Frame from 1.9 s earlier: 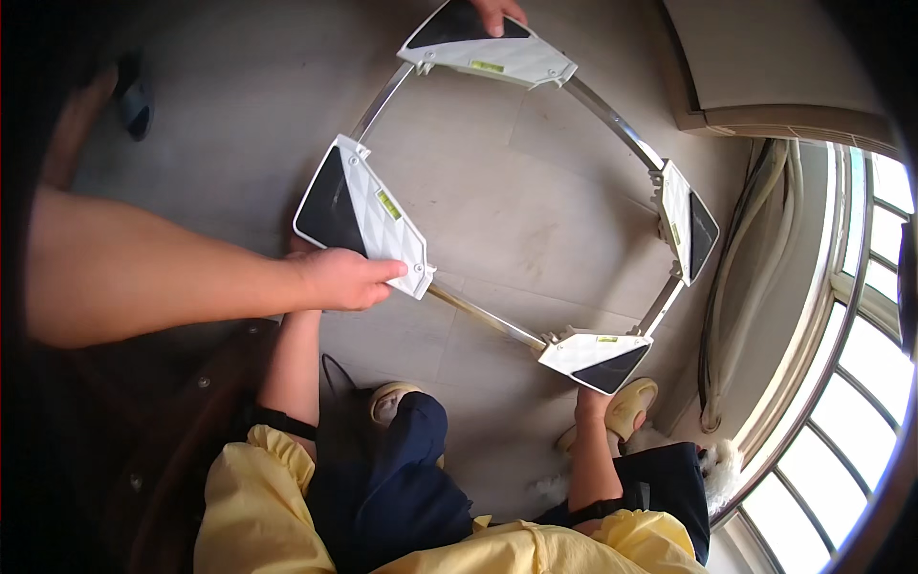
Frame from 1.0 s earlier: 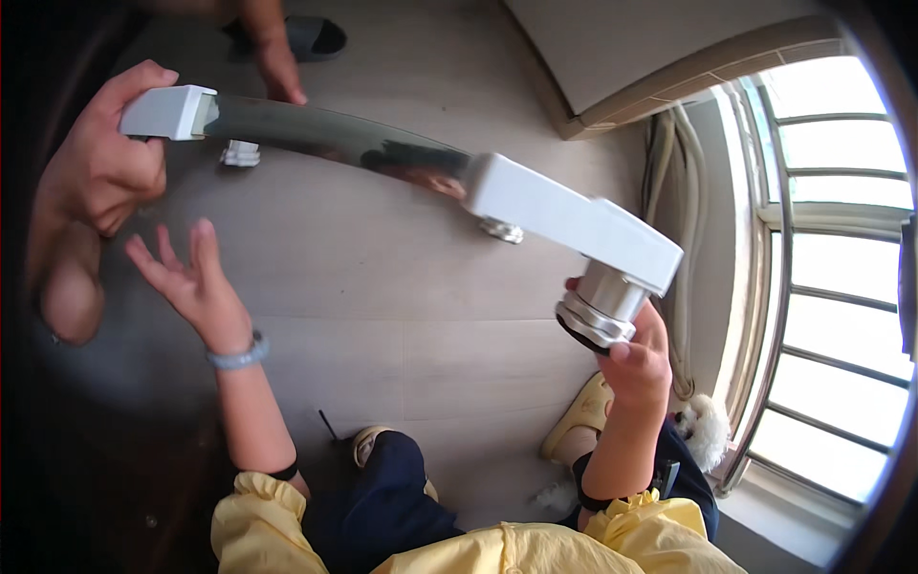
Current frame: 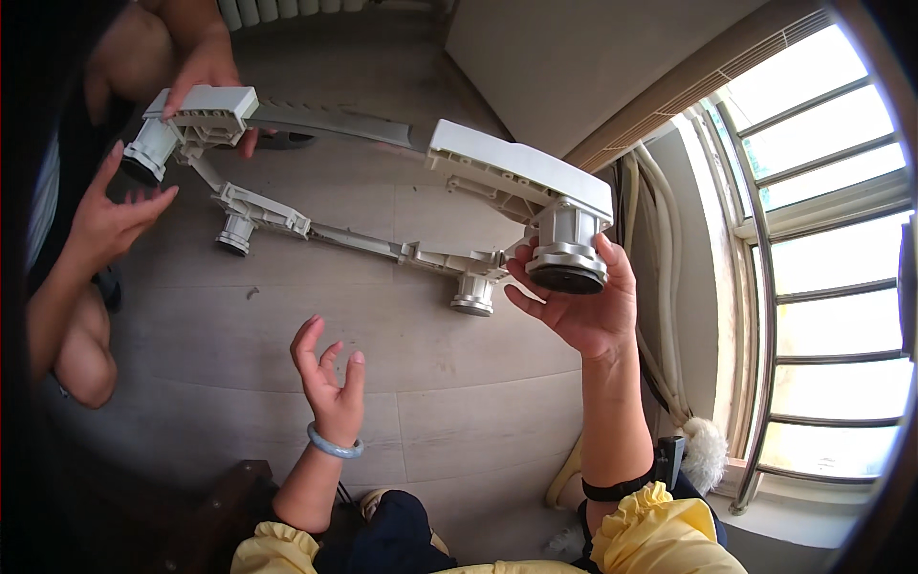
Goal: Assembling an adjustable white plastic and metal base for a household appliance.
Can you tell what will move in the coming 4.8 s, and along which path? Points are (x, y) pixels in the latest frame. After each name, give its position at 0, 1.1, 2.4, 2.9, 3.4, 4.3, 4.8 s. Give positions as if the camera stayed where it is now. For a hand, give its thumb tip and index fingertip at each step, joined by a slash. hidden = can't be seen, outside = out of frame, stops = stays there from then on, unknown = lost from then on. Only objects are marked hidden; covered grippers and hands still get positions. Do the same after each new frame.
white plastic and metal appliance base: (380, 191) (387, 188) (394, 183) (395, 182) (397, 181) (377, 169) (384, 167)
left hand: (355, 358)/(320, 323) (376, 348)/(350, 314) (542, 255)/(566, 230) (538, 256)/(556, 237) (543, 255)/(560, 238) (550, 258)/(554, 238) (540, 280)/(544, 257)
right hand: (604, 234)/(541, 230) (620, 236)/(561, 225) (621, 231)/(572, 223) (621, 246)/(564, 219) (608, 257)/(562, 239) (631, 237)/(582, 217) (635, 248)/(581, 232)

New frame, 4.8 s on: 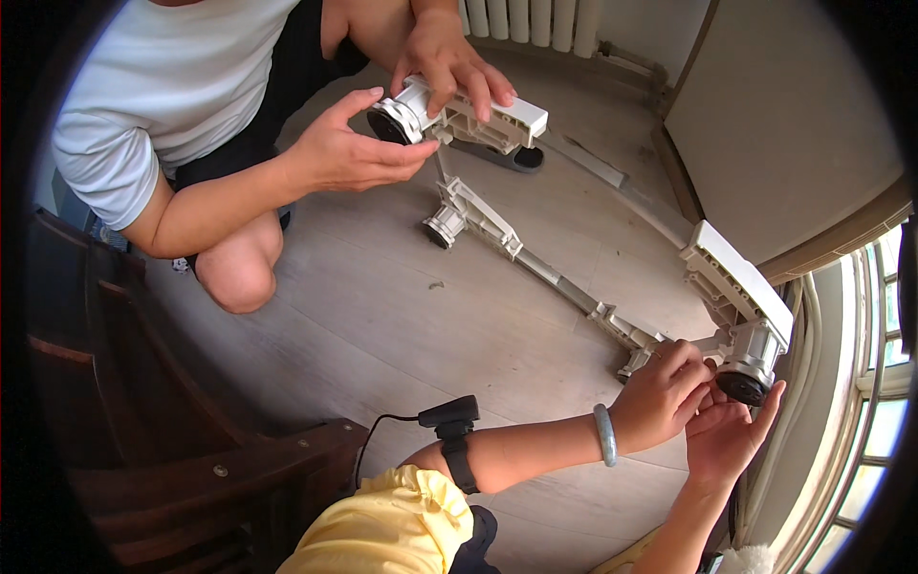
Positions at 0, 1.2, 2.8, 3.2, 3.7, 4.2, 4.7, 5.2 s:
left hand: (699, 390)/(710, 372) (584, 419)/(599, 405) (568, 413)/(574, 399) (576, 416)/(583, 402) (578, 414)/(585, 401) (534, 418)/(538, 384) (508, 415)/(513, 386) (510, 415)/(515, 386)
right hand: (779, 383)/(744, 357) (645, 430)/(692, 423) (576, 485)/(636, 454) (584, 489)/(645, 453) (583, 487)/(645, 454) (590, 486)/(649, 457) (607, 443)/(653, 431) (721, 359)/(760, 380)

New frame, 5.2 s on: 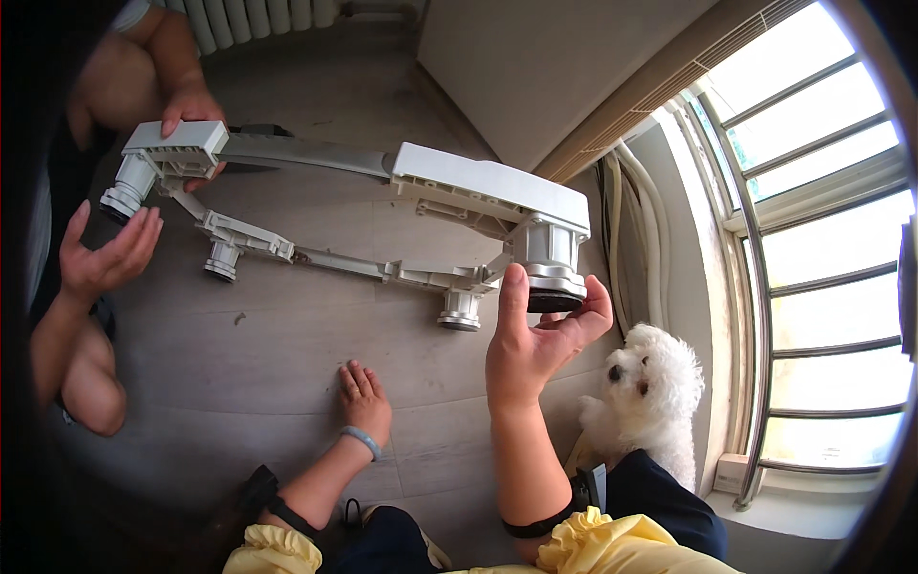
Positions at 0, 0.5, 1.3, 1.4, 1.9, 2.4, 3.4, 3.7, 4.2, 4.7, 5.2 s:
right hand: (511, 273)/(586, 273) (500, 294)/(544, 270) (515, 305)/(559, 262) (506, 302)/(589, 272) (532, 360)/(588, 308) (509, 372)/(540, 342) (489, 411)/(517, 373) unknown

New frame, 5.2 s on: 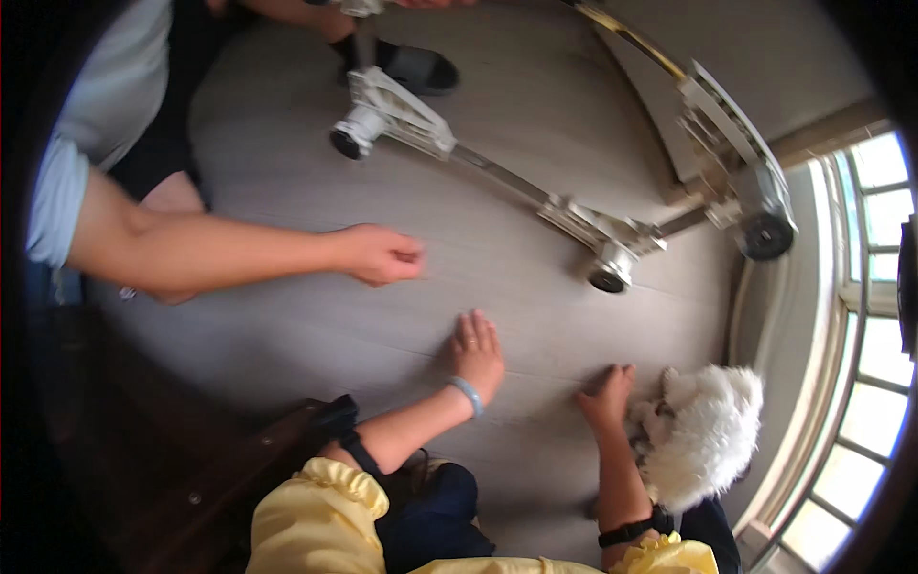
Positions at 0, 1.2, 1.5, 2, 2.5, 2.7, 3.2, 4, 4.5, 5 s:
white plastic and metal appliance base: (559, 122) (559, 122) (559, 122) (559, 122) (559, 122) (559, 122) (559, 122) (474, 243) (457, 252) (457, 252)
left hand: (487, 352)/(485, 323) (482, 361)/(473, 341) (560, 469)/(559, 465) (542, 409)/(537, 399) (537, 415)/(530, 404) (535, 414)/(530, 402) (536, 406)/(531, 394) (560, 469)/(557, 459) (570, 526)/(569, 517) (573, 524)/(575, 512)

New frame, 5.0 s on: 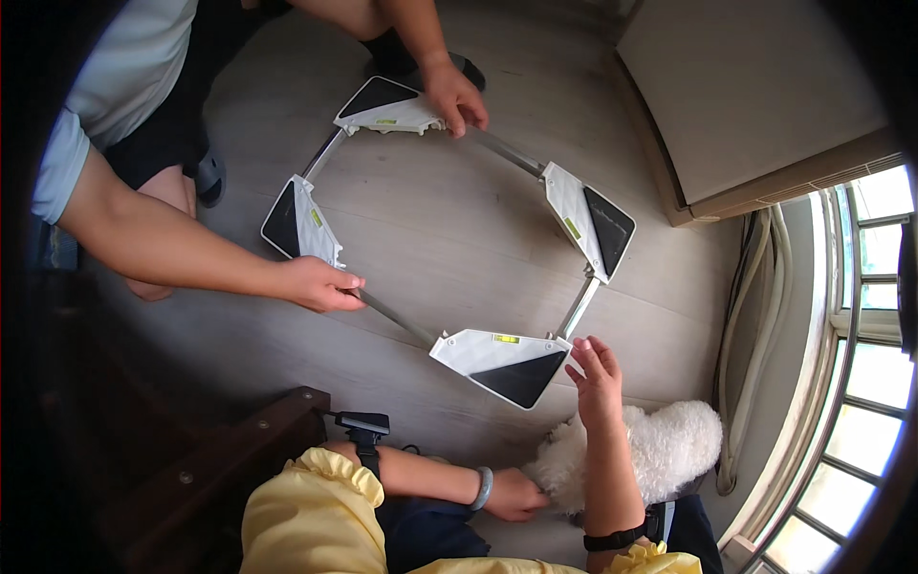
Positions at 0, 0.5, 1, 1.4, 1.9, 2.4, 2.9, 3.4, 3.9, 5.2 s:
left hand: (530, 516)/(534, 504) (536, 515)/(535, 503) (533, 513)/(533, 503) (536, 512)/(535, 502) (541, 507)/(538, 497) (553, 508)/(546, 499) (555, 507)/(551, 495) (552, 506)/(551, 494) (548, 505)/(545, 493) (545, 483)/(536, 477)
right hand: (587, 344)/(586, 338) (558, 346)/(561, 337) (594, 336)/(595, 332) (572, 379)/(598, 351) (568, 371)/(598, 351) (572, 371)/(593, 356) (579, 366)/(601, 356) (579, 367)/(601, 357) (577, 365)/(596, 359) (566, 373)/(593, 361)

